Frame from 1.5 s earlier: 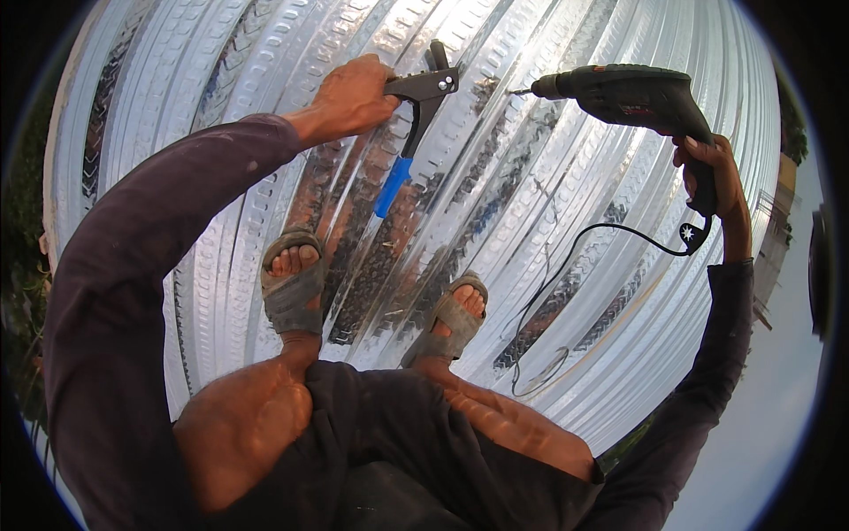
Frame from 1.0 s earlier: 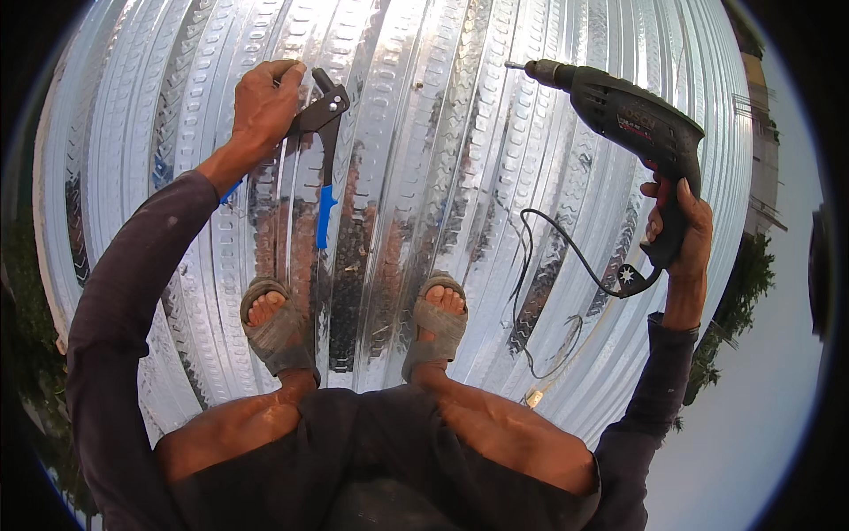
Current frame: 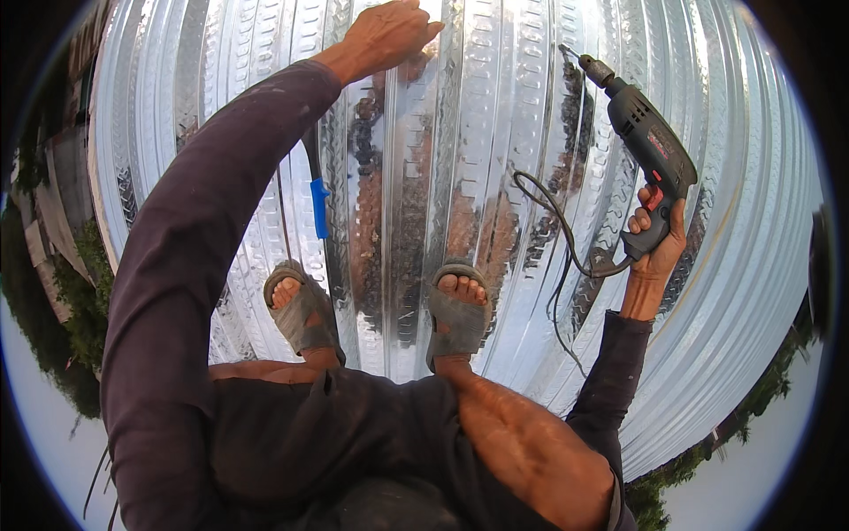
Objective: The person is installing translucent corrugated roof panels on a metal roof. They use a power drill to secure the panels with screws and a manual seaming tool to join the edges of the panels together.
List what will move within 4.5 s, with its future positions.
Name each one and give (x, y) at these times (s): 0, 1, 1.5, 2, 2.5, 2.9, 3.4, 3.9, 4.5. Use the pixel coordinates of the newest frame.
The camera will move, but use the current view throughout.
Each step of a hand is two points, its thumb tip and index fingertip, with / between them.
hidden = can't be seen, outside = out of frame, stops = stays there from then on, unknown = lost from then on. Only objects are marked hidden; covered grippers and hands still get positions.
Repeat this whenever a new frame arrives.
black corded power drill: (651, 143) (609, 155) (606, 155) (606, 156) (604, 158) (599, 147) stops
black hand riveter with blue grips: (310, 143) (310, 143) (310, 143) (310, 143) (310, 143) (281, 119) (392, 94) (427, 74) (430, 72)
left hand: (417, 42)/(417, 32) (409, 44)/(403, 44) (404, 45)/(398, 44) (406, 49)/(401, 48) (407, 59)/(401, 53) (261, 98)/(261, 95) (350, 85)/(370, 99) (410, 54)/(436, 64) (425, 57)/(445, 58)
right hand: (683, 204)/(657, 179) (616, 201)/(592, 197) (600, 200)/(588, 203) (599, 199)/(586, 203) (587, 203)/(585, 208) (402, 158)/(430, 141) (412, 180)/(427, 150) (455, 117)/(466, 131) (448, 106)/(470, 109)

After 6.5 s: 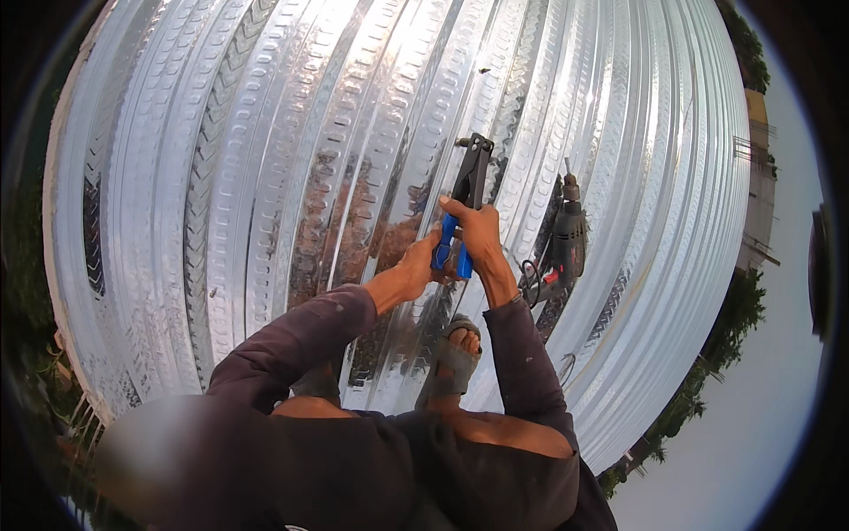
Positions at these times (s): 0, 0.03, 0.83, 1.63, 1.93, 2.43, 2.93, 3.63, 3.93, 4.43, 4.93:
black hand riveter with blue grips: (471, 179) (470, 182) (476, 173) (475, 160) (561, 135) (572, 186) (607, 230) (473, 86) (361, 63) (146, 102) (235, 86)
left hand: (438, 234)/(455, 246) (436, 234)/(454, 245) (443, 221)/(465, 237) (472, 256)/(462, 255) (412, 215)/(405, 215) (380, 299)/(391, 292) (398, 235)/(394, 229) (325, 496)/(326, 495) (383, 499)/(384, 501) (348, 449)/(347, 453) (358, 436)/(355, 436)
right hand: (447, 204)/(455, 216) (443, 205)/(451, 216) (458, 192)/(470, 208) (451, 189)/(455, 193) (590, 191)/(568, 179) (587, 251)/(577, 236) (616, 283)/(603, 265) (498, 154)/(490, 128) (316, 144)/(316, 116) (193, 108)/(198, 83) (275, 107)/(279, 87)

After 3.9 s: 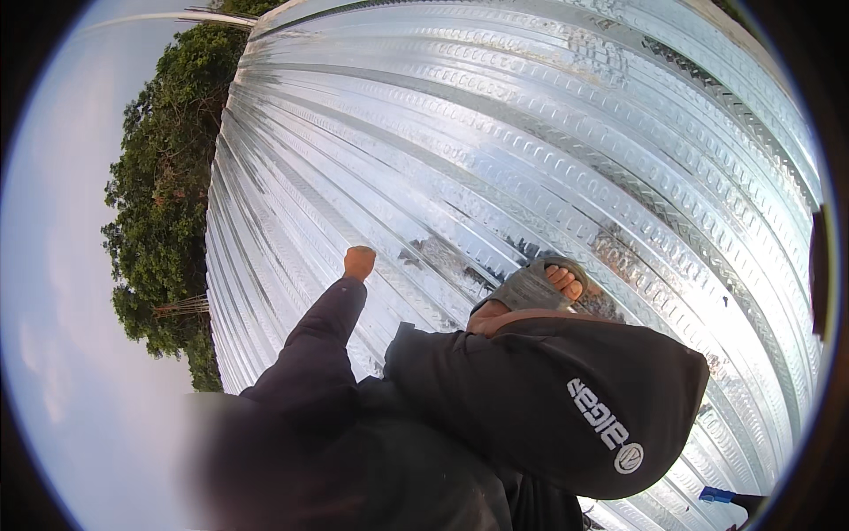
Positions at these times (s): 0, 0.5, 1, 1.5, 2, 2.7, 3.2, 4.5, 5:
black corded power drill: outside outside outside outside outside outside (554, 503) hidden hidden
left hand: (372, 255)/(367, 253) (478, 269)/(470, 262) (498, 298)/(497, 290) (468, 228)/(464, 227) unknown

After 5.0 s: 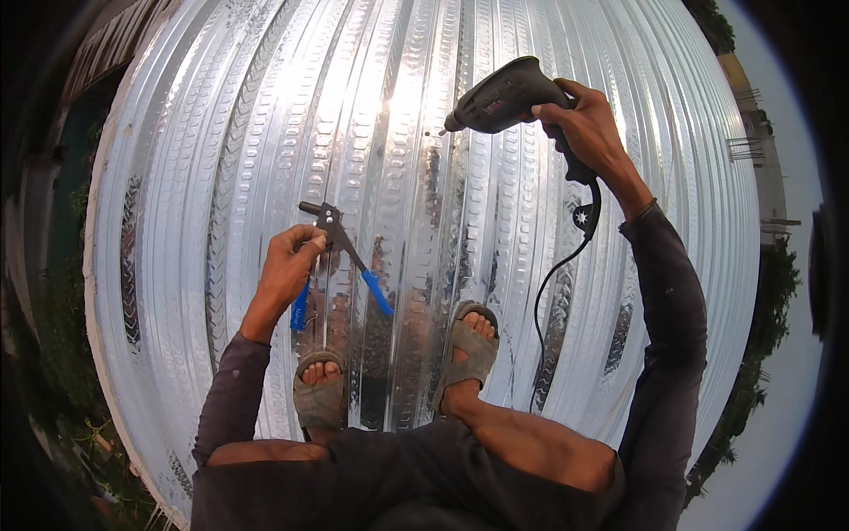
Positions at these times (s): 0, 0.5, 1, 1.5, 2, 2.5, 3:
black corded power drill: (511, 97) (486, 94) (481, 90) (460, 109) (465, 102) (476, 98) (497, 103)
left hand: (320, 240)/(323, 241) (308, 262)/(311, 262) (318, 262)/(322, 265) (323, 240)/(327, 244) (459, 61)/(456, 63) (383, 92)/(379, 94) (377, 120)/(377, 122)
right hand: (541, 109)/(544, 95) (512, 100)/(516, 94) (506, 99)/(512, 82) (480, 133)/(487, 90) (486, 132)/(480, 80) (501, 125)/(499, 89) (528, 124)/(530, 95)

